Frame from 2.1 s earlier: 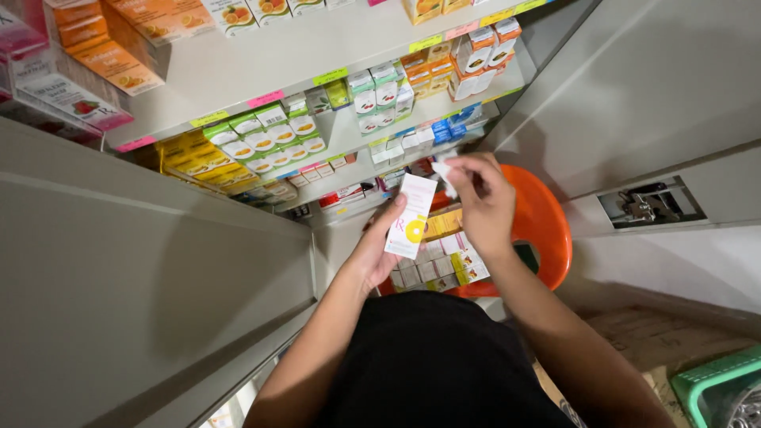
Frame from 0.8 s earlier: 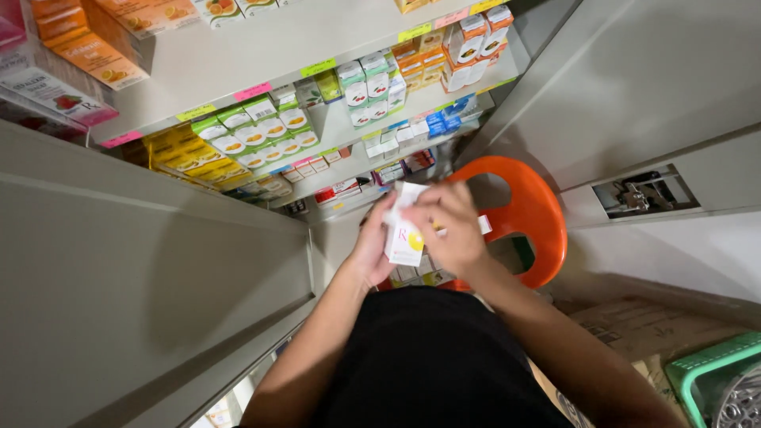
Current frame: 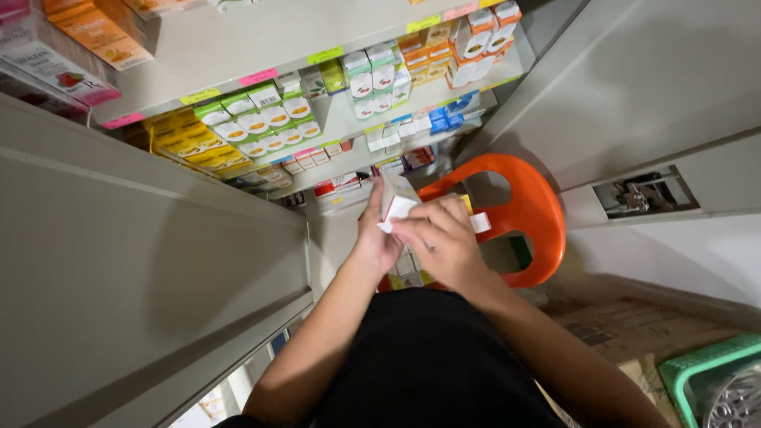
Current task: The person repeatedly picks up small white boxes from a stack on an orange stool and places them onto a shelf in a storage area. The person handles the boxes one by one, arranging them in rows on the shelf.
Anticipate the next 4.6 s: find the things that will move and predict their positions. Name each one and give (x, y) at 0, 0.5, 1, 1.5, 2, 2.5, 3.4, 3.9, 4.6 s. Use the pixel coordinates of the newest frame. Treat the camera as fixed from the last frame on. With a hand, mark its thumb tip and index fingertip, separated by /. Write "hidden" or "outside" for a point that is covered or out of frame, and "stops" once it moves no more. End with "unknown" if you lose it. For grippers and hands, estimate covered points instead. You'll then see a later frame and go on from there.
small white medicine box with yellow and pink print: (398, 202) (391, 212) (357, 214) (368, 212) (379, 188) (372, 150) hidden hidden hidden
crumpled white wipe: (386, 226) (409, 207) (449, 246) hidden hidden hidden hidden hidden hidden
left hand: (376, 181)/(407, 194) (368, 191)/(393, 203) (352, 186)/(365, 193) (356, 200)/(362, 192) (373, 191)/(356, 155) (351, 154)/(379, 103) unknown
right hand: (399, 228)/(391, 225) (406, 221)/(402, 215) (443, 243)/(445, 237) (443, 249)/(444, 242) (454, 230)/(455, 221) (425, 170)/(400, 119) unknown

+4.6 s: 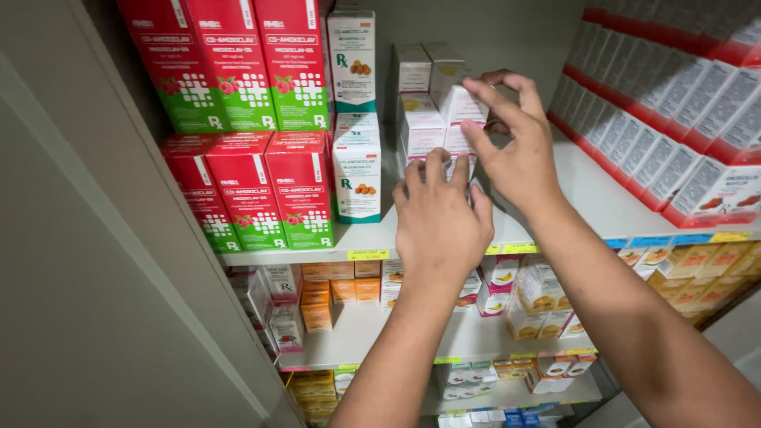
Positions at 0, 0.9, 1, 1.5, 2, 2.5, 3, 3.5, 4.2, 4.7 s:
left hand: (477, 192)/(464, 157) (477, 192)/(465, 158) (477, 192)/(466, 158) (477, 189)/(469, 163) (535, 302)/(527, 309) outside outside outside outside outside
right hand: (469, 123)/(467, 85) (473, 125)/(468, 82) (474, 127)/(469, 83) (557, 133)/(578, 64) outside outside outside outside outside outside

